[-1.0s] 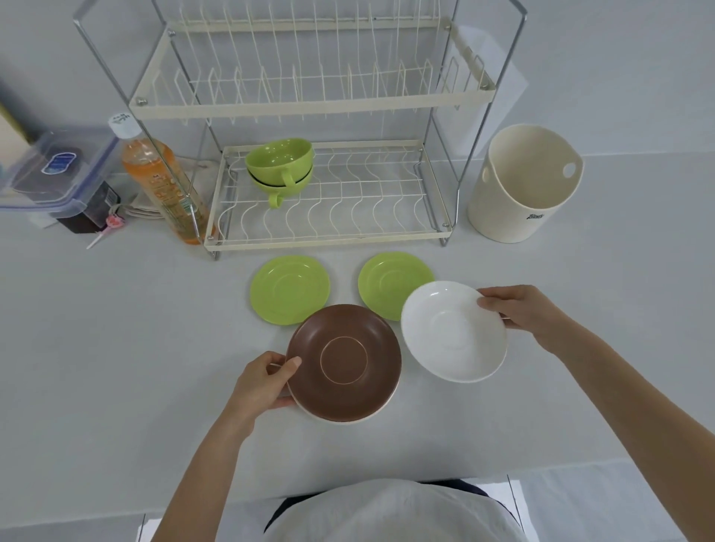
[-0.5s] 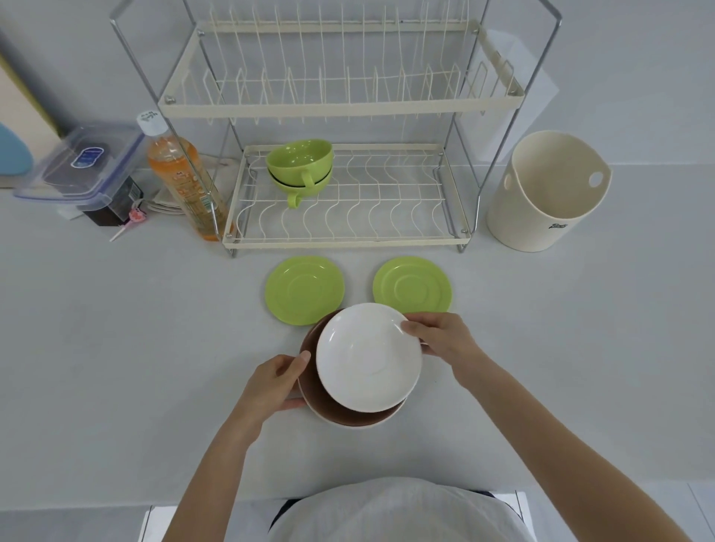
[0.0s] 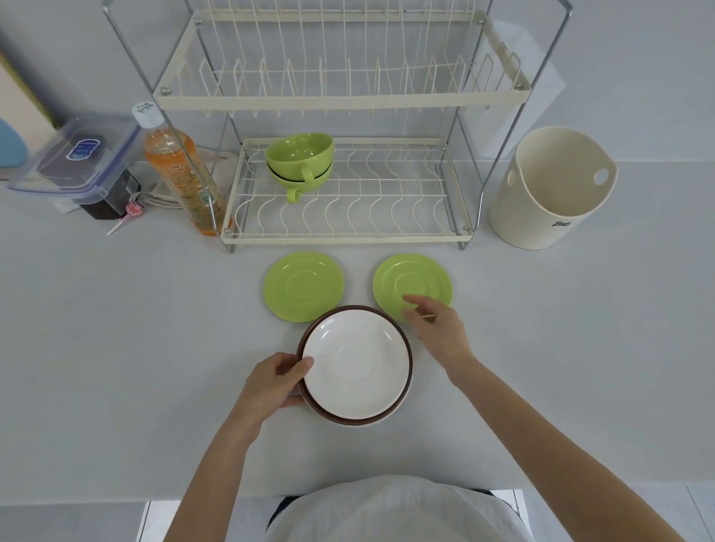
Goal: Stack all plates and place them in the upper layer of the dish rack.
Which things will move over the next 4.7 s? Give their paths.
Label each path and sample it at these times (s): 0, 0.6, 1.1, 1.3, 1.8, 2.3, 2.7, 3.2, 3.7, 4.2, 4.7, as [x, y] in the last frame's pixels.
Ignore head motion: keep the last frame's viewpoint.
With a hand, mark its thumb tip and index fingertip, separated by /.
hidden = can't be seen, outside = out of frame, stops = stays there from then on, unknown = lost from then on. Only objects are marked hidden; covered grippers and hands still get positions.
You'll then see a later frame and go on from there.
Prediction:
brown plate: [355, 365] [355, 365] [355, 365] [354, 365] [354, 365] [356, 367] [356, 368] [353, 367] [355, 365] [361, 350] [393, 187]
white plate: [356, 364] [356, 364] [356, 364] [356, 364] [356, 364] [356, 364] [356, 364] [356, 364] [356, 364] [361, 349] [396, 181]
green saucer: [412, 286] [412, 287] [384, 331] [373, 347] [356, 361] [353, 364] [353, 364] [353, 364] hidden hidden hidden
green saucer: [303, 286] [303, 286] [303, 286] [303, 286] [303, 286] [302, 284] [330, 275] [364, 355] [354, 359] [361, 346] [398, 173]
left hand: [310, 355]/[309, 362] [310, 355]/[307, 359] [309, 353]/[307, 360] [309, 353]/[307, 359] [314, 355]/[307, 361] [313, 358]/[307, 363] [314, 357]/[307, 363] [307, 350]/[309, 361] [314, 352]/[310, 354] [323, 337]/[317, 333] [336, 177]/[332, 173]
right hand: [407, 304]/[407, 291] [447, 295]/[445, 293] [424, 318]/[413, 317] [413, 326]/[404, 321] [386, 328]/[388, 315] [332, 285]/[336, 287] [370, 283]/[362, 280] [405, 349]/[394, 329] [391, 349]/[401, 330] [399, 334]/[397, 336] [456, 158]/[460, 160]

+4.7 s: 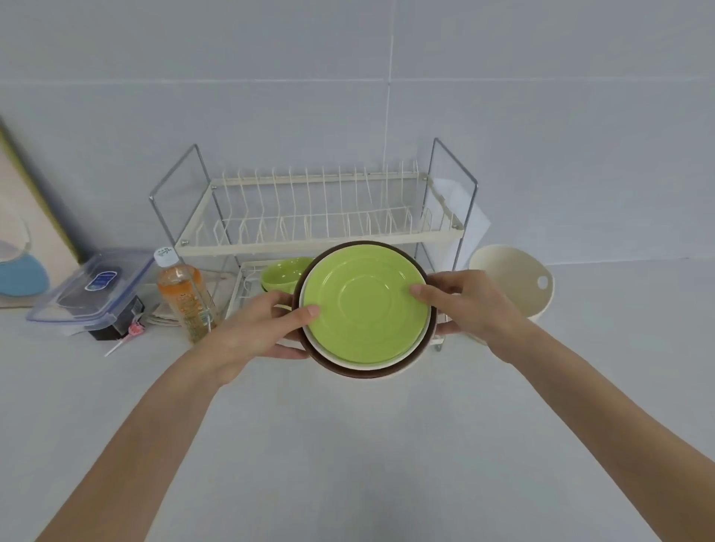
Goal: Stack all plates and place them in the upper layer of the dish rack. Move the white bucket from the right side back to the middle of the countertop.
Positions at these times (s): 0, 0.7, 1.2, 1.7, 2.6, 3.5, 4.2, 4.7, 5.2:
brown plate: [364, 310] [369, 155] [371, 198] stops
white plate: [364, 307] [369, 151] [372, 195] stops
green saucer: [364, 304] [371, 147] [373, 191] [375, 197] stops
white bucket: [512, 291] [512, 291] [512, 291] [512, 291] [512, 291] [505, 291] [521, 321] [474, 358] [404, 332]
left hand: [317, 307]/[314, 302] [338, 154]/[325, 152] [345, 191]/[334, 188] [354, 190]/[334, 168] [503, 268]/[494, 213] [496, 299]/[477, 283] [507, 329]/[493, 304] [447, 372]/[450, 335] [371, 324]/[378, 302]
right hand: [408, 289]/[410, 292] [409, 137]/[407, 136] [412, 186]/[404, 180] [415, 180]/[412, 156] [555, 257]/[578, 201] [527, 290]/[542, 276] [550, 317]/[545, 313] [501, 355]/[493, 353] [451, 307]/[444, 339]

